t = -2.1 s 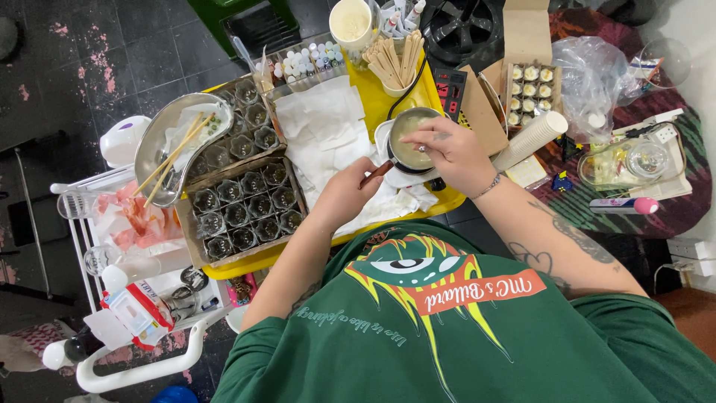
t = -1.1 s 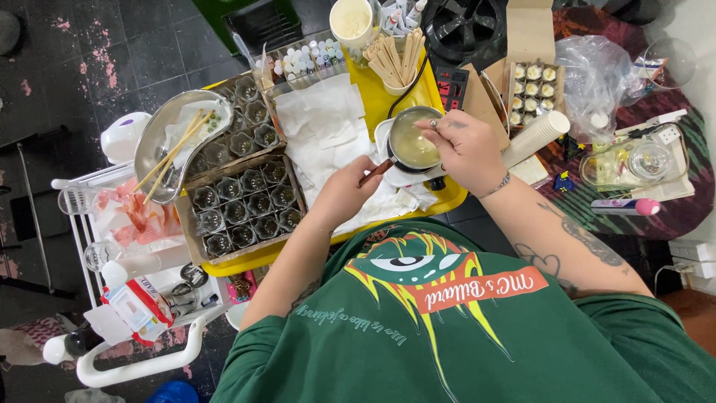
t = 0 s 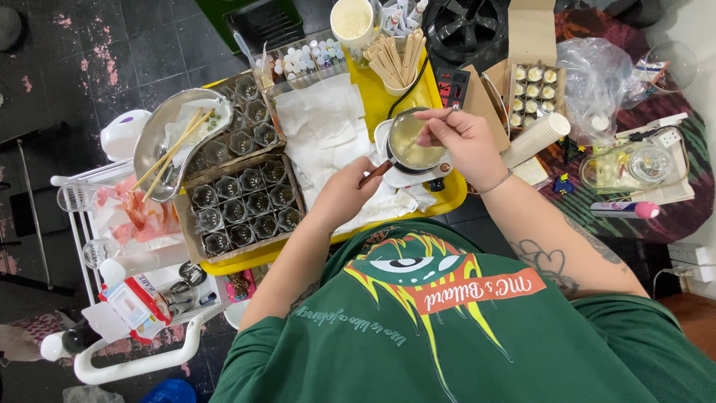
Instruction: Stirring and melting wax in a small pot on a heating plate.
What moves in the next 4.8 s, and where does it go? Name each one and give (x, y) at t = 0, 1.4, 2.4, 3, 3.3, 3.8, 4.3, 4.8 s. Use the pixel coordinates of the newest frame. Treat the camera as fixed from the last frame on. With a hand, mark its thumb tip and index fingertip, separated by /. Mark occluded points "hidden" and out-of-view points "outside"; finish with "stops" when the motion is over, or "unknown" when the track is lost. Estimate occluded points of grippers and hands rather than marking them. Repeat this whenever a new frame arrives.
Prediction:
right hand: (433, 122)/(419, 118) (429, 128)/(420, 128) (431, 127)/(422, 131) (424, 130)/(427, 133) (433, 121)/(424, 127) (429, 135)/(422, 134) (428, 131)/(421, 136) (426, 136)/(418, 136)

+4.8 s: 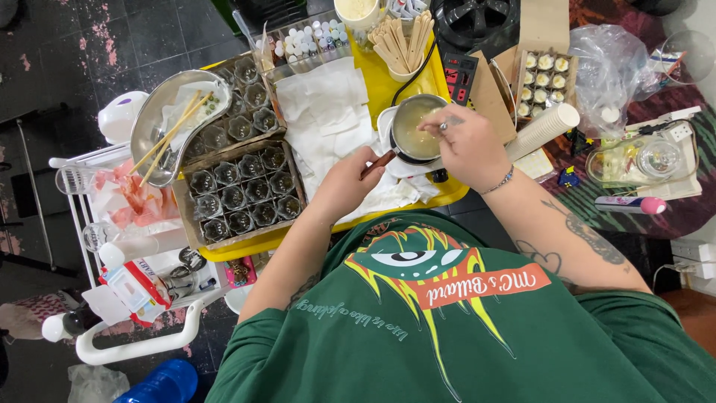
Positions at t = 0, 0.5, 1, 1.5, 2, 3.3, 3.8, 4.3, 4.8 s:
wooden stirring stick: (423, 133) (418, 135) (430, 125) (415, 134) (432, 128) (419, 119) (430, 136) (427, 122) (418, 133)
right hand: (433, 129)/(424, 128) (435, 119)/(426, 126) (440, 118)/(436, 120) (429, 128)/(423, 131) (439, 112)/(441, 123) (440, 116)/(430, 115) (434, 121)/(426, 123) (439, 118)/(429, 116) (433, 122)/(423, 121)

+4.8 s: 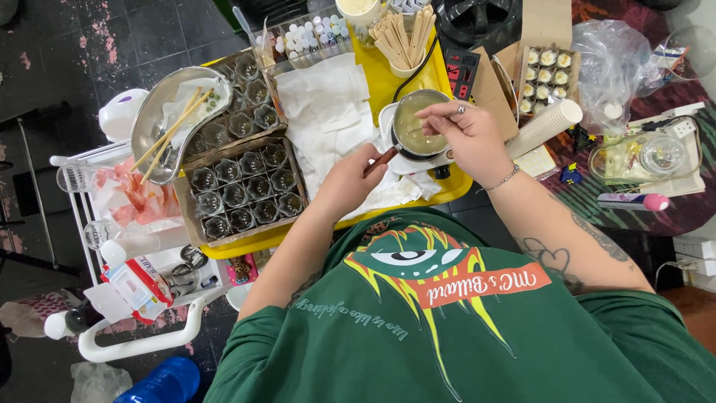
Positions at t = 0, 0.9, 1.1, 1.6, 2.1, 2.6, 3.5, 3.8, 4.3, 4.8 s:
wooden stirring stick: (417, 130) (424, 126) (427, 128) (426, 131) (437, 115) (417, 127) (423, 133) (421, 118) (423, 129) (435, 113)
right hand: (432, 119)/(422, 118) (432, 124)/(421, 117) (434, 125)/(422, 115) (432, 125)/(421, 118) (442, 109)/(434, 103) (431, 122)/(417, 115) (431, 119)/(420, 115) (441, 116)/(424, 112) (426, 126)/(415, 118) (441, 108)/(431, 102)

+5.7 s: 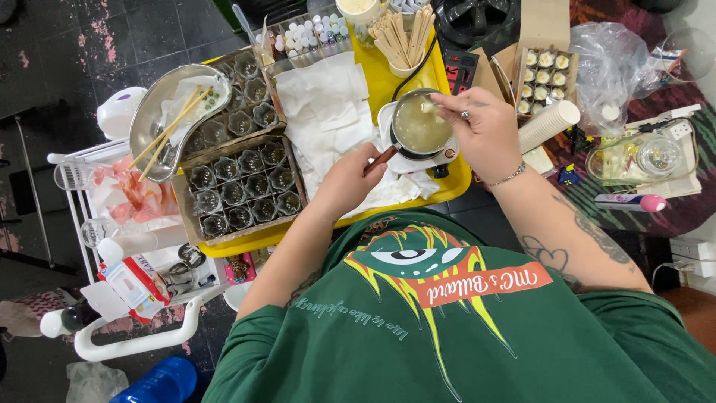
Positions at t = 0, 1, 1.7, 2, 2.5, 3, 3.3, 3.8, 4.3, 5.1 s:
wooden stirring stick: (433, 109) (419, 118) (437, 125) (412, 130) (430, 116) (415, 124) (423, 123) (418, 117) (419, 130) (417, 127)
right hand: (441, 113)/(435, 96) (429, 115)/(417, 107) (435, 117)/(428, 108) (426, 122)/(415, 121) (437, 108)/(429, 99) (425, 121)/(412, 115) (426, 124)/(414, 106) (424, 122)/(416, 104) (420, 127)/(411, 120) (425, 125)/(414, 122)

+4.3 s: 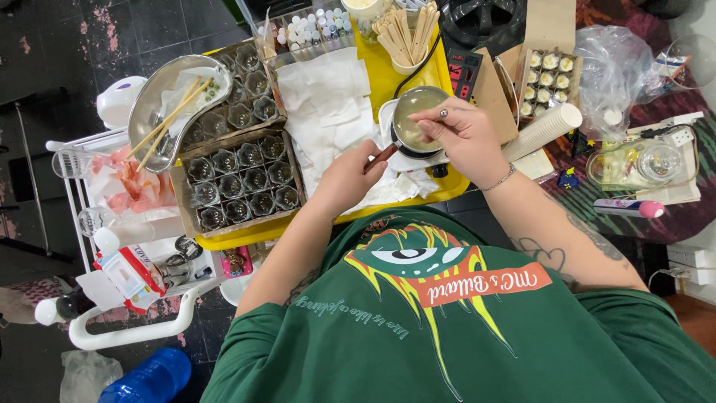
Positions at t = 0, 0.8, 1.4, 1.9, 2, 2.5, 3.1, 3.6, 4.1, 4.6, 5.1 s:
wooden stirring stick: (423, 129) (421, 126) (425, 130) (427, 121) (429, 128) (434, 121) (431, 116) (421, 120) (428, 129) (435, 118) (420, 121)
right hand: (423, 126)/(415, 119) (429, 124)/(418, 120) (430, 120)/(419, 116) (429, 121)/(425, 117) (431, 120)/(420, 116) (439, 115)/(431, 116) (439, 117)/(428, 107) (433, 117)/(419, 111) (433, 120)/(423, 117) (439, 115)/(430, 109) (431, 119)/(420, 115)

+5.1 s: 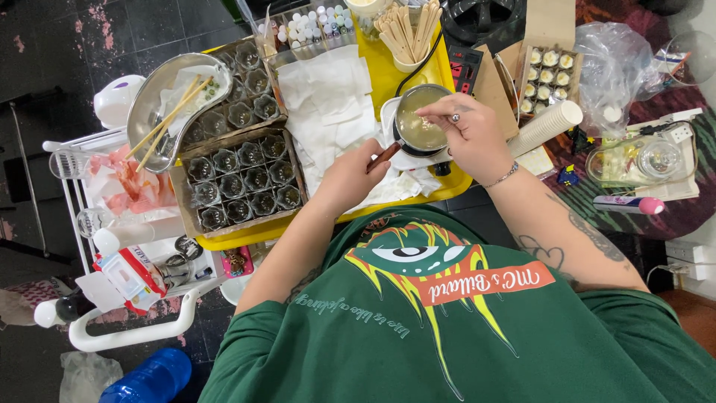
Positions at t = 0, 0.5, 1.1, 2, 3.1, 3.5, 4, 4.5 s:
wooden stirring stick: (422, 119) (421, 127) (434, 124) (427, 114) (437, 113) (420, 118) (430, 127) (436, 111)
right hand: (433, 117)/(422, 112) (428, 125)/(416, 121) (438, 113)/(427, 111) (435, 114)/(423, 105) (446, 112)/(435, 103) (429, 121)/(417, 109) (434, 117)/(421, 111) (443, 110)/(430, 102)

